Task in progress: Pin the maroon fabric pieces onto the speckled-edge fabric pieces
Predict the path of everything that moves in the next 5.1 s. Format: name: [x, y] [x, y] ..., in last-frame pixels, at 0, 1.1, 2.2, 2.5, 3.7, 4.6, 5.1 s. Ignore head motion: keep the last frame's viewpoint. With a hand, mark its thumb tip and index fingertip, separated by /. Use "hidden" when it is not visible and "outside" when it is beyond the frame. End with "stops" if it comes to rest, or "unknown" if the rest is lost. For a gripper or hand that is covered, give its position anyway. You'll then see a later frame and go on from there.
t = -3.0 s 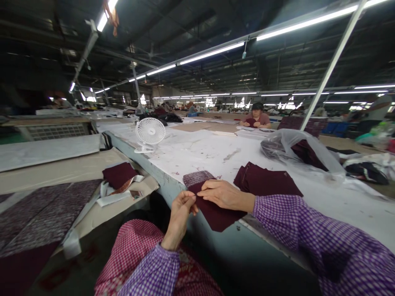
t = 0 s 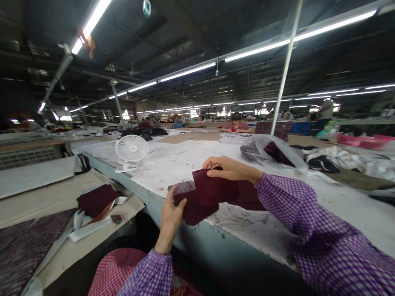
maroon fabric piece: [214, 187] [226, 188] [183, 199] [180, 194] [191, 232] [192, 236] [201, 238]
right hand: [208, 175]/[204, 171] [214, 169]/[213, 172] [193, 202]/[187, 208] [190, 207]/[184, 211] [188, 211]/[187, 213] [190, 209]/[191, 216] [193, 214]/[191, 219]

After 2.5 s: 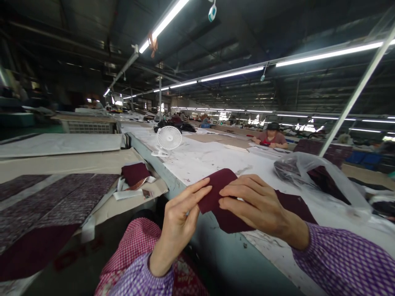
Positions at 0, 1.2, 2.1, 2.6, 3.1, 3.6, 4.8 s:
maroon fabric piece: [218, 189] [228, 226] [227, 231] [235, 237] [232, 230] [237, 220] [226, 230]
left hand: [198, 200]/[214, 188] [219, 201]/[212, 208] [217, 213]/[222, 214] [215, 214]/[219, 221] [214, 211]/[217, 217] [215, 205]/[213, 207] [210, 223]/[218, 217]
right hand: [227, 204]/[221, 206] [228, 207]/[224, 209] [225, 206]/[224, 213] [226, 212]/[224, 216] [232, 194]/[230, 201] [224, 206]/[223, 205] [224, 220]/[222, 222]

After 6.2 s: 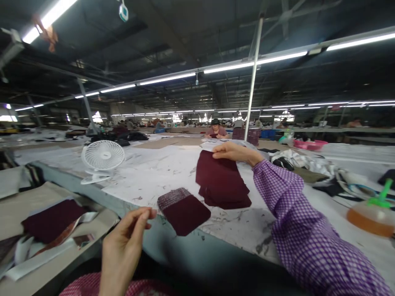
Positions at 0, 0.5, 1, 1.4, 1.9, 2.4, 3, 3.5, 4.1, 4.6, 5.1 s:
maroon fabric piece: [218, 175] [226, 182] stops
maroon fabric piece: [185, 211] [185, 211] [182, 210] [165, 195] [185, 200] [194, 232] [195, 223] [196, 223] [196, 222] stops
left hand: [152, 213]/[153, 211] [181, 218]/[186, 219] [174, 207]/[174, 211] [150, 198]/[147, 197] [182, 215]/[186, 212] [185, 202]/[183, 196] [187, 201]/[192, 200] [187, 202]/[193, 200] [189, 201]/[193, 202] [178, 206]/[182, 207] [178, 208]/[181, 210]
right hand: [212, 158]/[214, 163] [225, 172]/[222, 170] [186, 213]/[177, 210] [186, 208]/[187, 206] [191, 180]/[190, 201] [192, 204]/[183, 195] [200, 193]/[197, 195] [200, 196]/[198, 197] [204, 191]/[199, 194] [201, 200]/[193, 203] [202, 203]/[186, 205]

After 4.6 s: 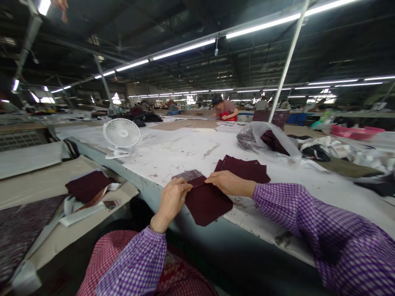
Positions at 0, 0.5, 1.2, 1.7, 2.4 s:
left hand: [191, 187]/[195, 188] [191, 189]/[194, 190] [182, 190]/[185, 191] [177, 188]/[181, 190] [196, 202]/[194, 186]
right hand: [215, 183]/[206, 185] [216, 186]/[199, 187] [213, 185]/[194, 188] [207, 183]/[184, 190] [211, 184]/[194, 188]

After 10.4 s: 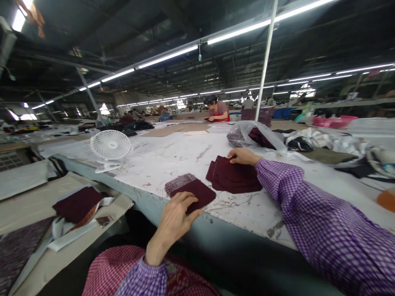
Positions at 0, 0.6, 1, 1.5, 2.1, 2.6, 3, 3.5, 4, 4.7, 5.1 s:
maroon fabric piece: [193, 191] [195, 190] [189, 188] [144, 184] [197, 200] [203, 203] stops
left hand: [203, 209]/[200, 201] [192, 194]/[193, 197] [177, 186]/[177, 191] [142, 187]/[143, 192] [185, 186]/[184, 181] [195, 184]/[198, 184] [196, 185]/[199, 186] [195, 185]/[199, 186] [195, 185]/[199, 187] [185, 191]/[188, 193] [179, 194]/[181, 195]
right hand: [232, 161]/[229, 157] [230, 163]/[228, 152] [195, 186]/[195, 186] [192, 185]/[191, 188] [199, 188]/[187, 174] [205, 177]/[200, 177] [207, 179]/[203, 182] [204, 181]/[204, 183] [203, 183]/[199, 185] [204, 186]/[192, 189] [201, 186]/[186, 192]

